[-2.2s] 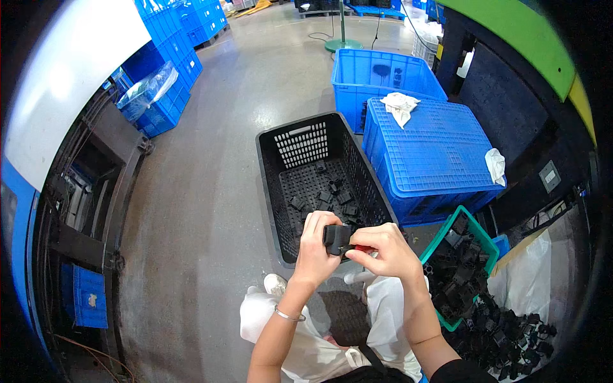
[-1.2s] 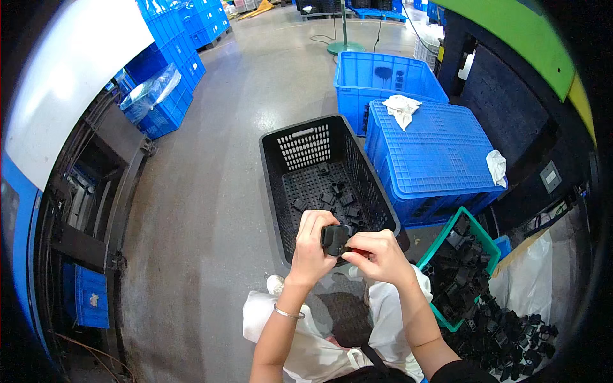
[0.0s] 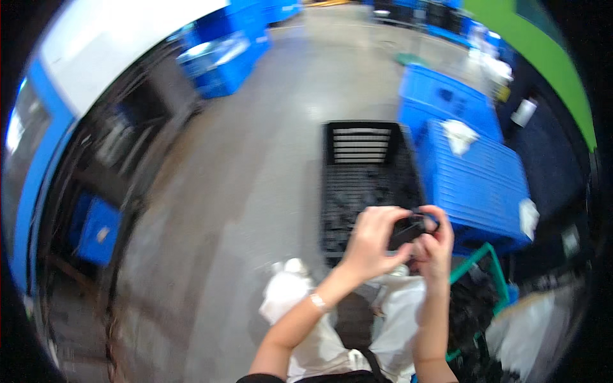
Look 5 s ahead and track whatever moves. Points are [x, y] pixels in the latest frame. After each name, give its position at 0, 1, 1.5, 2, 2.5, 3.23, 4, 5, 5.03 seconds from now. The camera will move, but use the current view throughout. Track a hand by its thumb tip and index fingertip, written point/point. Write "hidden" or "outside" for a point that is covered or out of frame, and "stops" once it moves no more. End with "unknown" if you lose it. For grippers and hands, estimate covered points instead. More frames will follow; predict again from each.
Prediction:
red-handled trimming knife: hidden [442, 251] [473, 284] [447, 267] [408, 246] [412, 260] stops
black plastic part: [410, 228] [377, 230] [387, 246] hidden hidden hidden hidden hidden hidden
black plastic part: hidden hidden hidden [427, 259] [383, 245] stops
left hand: [406, 245]/[404, 216] [381, 234]/[378, 225] [383, 254]/[385, 245] [421, 274]/[427, 240] [389, 245]/[390, 230] [390, 246]/[391, 231] [389, 242]/[387, 230] stops
right hand: [419, 239]/[420, 211] [439, 248]/[440, 244] [463, 293]/[471, 281] [421, 275]/[432, 240] [400, 250]/[399, 238] [395, 254]/[397, 244] stops

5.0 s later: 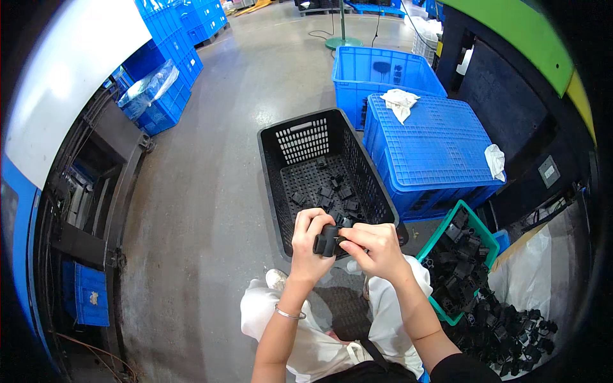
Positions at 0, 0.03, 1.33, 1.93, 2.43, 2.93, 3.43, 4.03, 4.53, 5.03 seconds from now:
red-handled trimming knife: [360, 246] [360, 246] [354, 257] [363, 264] [365, 235] [448, 242] [434, 260] [360, 227] [339, 233] [346, 242]
black plastic part: [328, 240] [327, 240] [323, 240] [339, 229] [341, 232] [316, 226] [329, 234] hidden hidden hidden
black plastic part: hidden hidden hidden hidden hidden hidden hidden [339, 224] [311, 241] [317, 242]
left hand: [334, 237]/[329, 225] [335, 237]/[330, 225] [327, 228]/[312, 210] [347, 242]/[336, 212] [347, 246]/[343, 225] [318, 231]/[308, 216] [331, 242]/[324, 229] [348, 240]/[343, 209] [318, 242]/[308, 227] [325, 239]/[318, 226]
right hand: [341, 245]/[342, 236] [341, 245]/[342, 236] [335, 263]/[337, 247] [347, 219]/[352, 235] [348, 224]/[348, 235] [445, 243]/[447, 238] [433, 267]/[430, 253] [350, 231]/[333, 206] [333, 238]/[334, 228] [328, 246]/[327, 231]

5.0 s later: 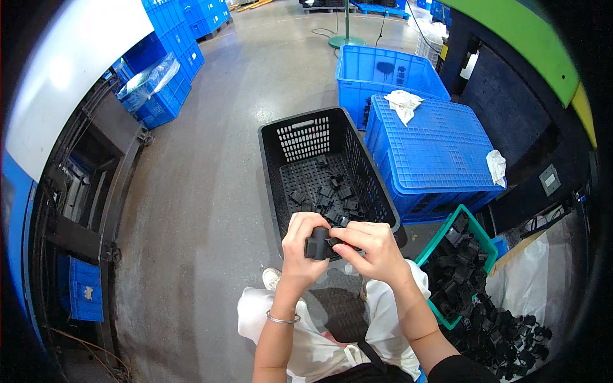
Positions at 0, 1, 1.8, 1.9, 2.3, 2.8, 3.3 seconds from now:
red-handled trimming knife: [351, 246] [357, 247] [352, 249] [352, 249] [351, 248] [353, 235] [363, 251]
black plastic part: [320, 244] [325, 245] [318, 245] [319, 243] [318, 242] [322, 234] [338, 237]
left hand: [329, 242]/[322, 228] [334, 241]/[326, 230] [329, 239]/[319, 228] [328, 239]/[319, 228] [324, 239]/[318, 227] [333, 238]/[323, 226] [354, 251]/[343, 239]
right hand: [333, 249]/[331, 234] [338, 250]/[336, 239] [330, 249]/[330, 237] [334, 249]/[332, 235] [331, 248]/[329, 236] [336, 233]/[334, 227] [337, 216]/[340, 224]

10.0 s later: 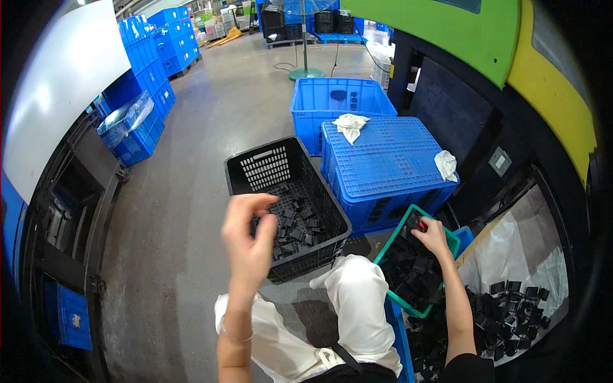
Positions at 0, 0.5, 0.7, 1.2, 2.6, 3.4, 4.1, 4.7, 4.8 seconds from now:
red-handled trimming knife: [422, 226] [283, 200] [284, 198] [289, 206] [279, 231] [284, 226] [400, 232] [385, 201] [372, 195]
black plastic part: hidden [259, 205] [251, 216] [268, 207] [256, 230] [259, 227] hidden hidden hidden
black plastic part: hidden hidden hidden hidden hidden hidden hidden [371, 202] [358, 197]
left hand: [271, 219]/[270, 200] [275, 209]/[258, 192] [266, 218]/[256, 204] [263, 226]/[245, 191] [265, 226]/[257, 215] [266, 223]/[259, 215] [266, 219]/[260, 205] [305, 236]/[299, 216] [308, 233]/[297, 208]
right hand: [412, 233]/[418, 225] [271, 188]/[263, 196] [273, 203]/[269, 205] [268, 218]/[273, 196] [264, 231]/[265, 225] [269, 227]/[268, 222] [390, 229]/[396, 229] [382, 215]/[385, 204] [364, 210]/[367, 196]

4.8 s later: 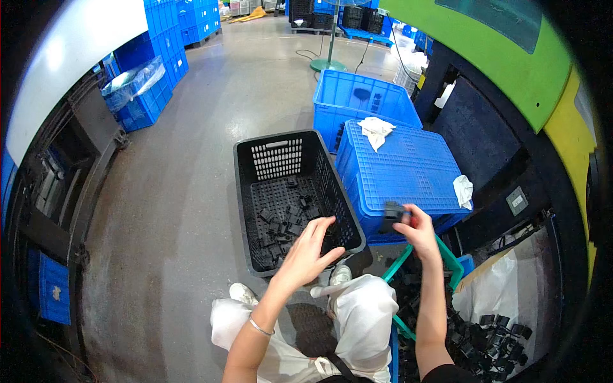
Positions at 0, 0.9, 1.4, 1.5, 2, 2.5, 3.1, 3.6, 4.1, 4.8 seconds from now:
red-handled trimming knife: [408, 217] [328, 220] [334, 223] [332, 225] [323, 236] stops
black plastic part: [393, 216] [289, 212] [301, 220] [296, 222] stops
left hand: [338, 250]/[330, 220] [305, 216]/[291, 199] [306, 226]/[301, 195] [302, 227]/[295, 197] [295, 224]/[290, 208] [293, 223]/[287, 209] [293, 225]/[286, 209] [296, 225]/[287, 209] stops
right hand: [397, 232]/[402, 218] [328, 192]/[312, 199] [317, 222]/[319, 215] [316, 226]/[319, 219] [305, 235]/[307, 228] [301, 238]/[304, 231] [301, 239]/[303, 232] [303, 239]/[303, 231] [300, 242]/[303, 235] [306, 239]/[307, 232]

